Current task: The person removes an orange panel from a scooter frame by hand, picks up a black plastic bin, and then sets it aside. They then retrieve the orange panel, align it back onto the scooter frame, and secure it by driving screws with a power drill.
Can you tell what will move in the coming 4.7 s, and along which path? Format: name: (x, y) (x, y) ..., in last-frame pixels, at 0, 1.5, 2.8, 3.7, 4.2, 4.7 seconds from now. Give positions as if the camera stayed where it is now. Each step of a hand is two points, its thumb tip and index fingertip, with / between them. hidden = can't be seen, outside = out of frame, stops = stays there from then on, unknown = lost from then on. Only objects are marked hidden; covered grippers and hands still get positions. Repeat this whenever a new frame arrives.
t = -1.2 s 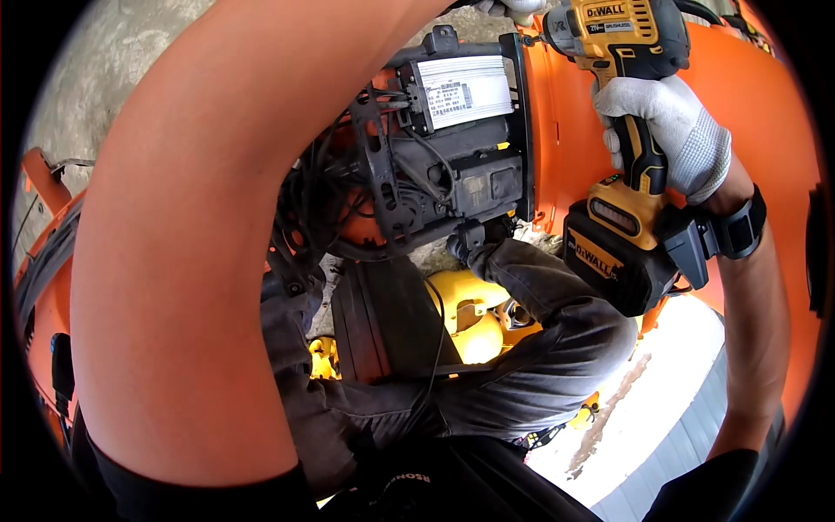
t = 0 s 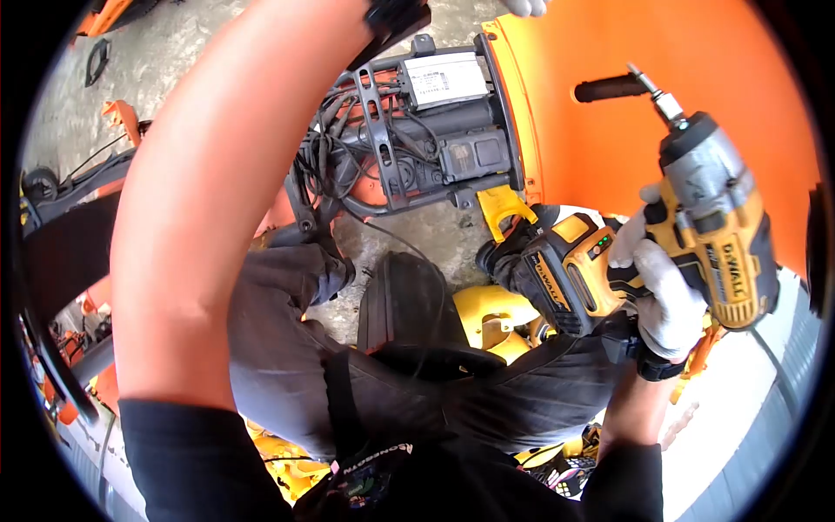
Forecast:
yellow and black DeWalt power drill: (668, 241) (620, 326) (583, 294) (586, 260) (602, 251) (599, 245)
small dark screw: hidden (570, 241) hidden hidden (531, 181) (528, 188)
left hand: outside (566, 229)/(569, 228) (531, 199)/(535, 211) (528, 177)/(534, 195) (523, 180)/(526, 194) (535, 193)/(536, 204)
right hand: (647, 244)/(658, 188) (592, 338)/(611, 298) (567, 307)/(573, 284) (569, 275)/(580, 234) (585, 263)/(582, 246) (588, 252)/(583, 248)

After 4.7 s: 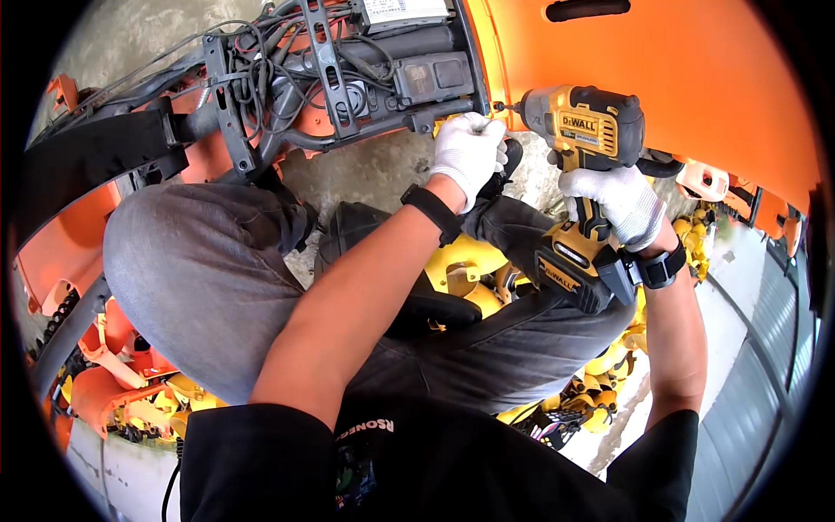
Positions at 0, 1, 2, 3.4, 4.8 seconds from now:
yellow and black DeWalt power drill: (583, 167) (577, 165) (574, 156) (575, 146) (662, 288)
small dark screw: (500, 106) (491, 106) (484, 108) (488, 100) (514, 119)
left hand: (504, 120)/(504, 132) (501, 121)/(502, 131) (499, 121)/(498, 133) (500, 124)/(499, 135) (495, 223)/(477, 212)
right hand: (572, 175)/(566, 171) (561, 181)/(556, 153) (562, 177)/(557, 152) (565, 168)/(558, 129) (640, 275)/(655, 257)

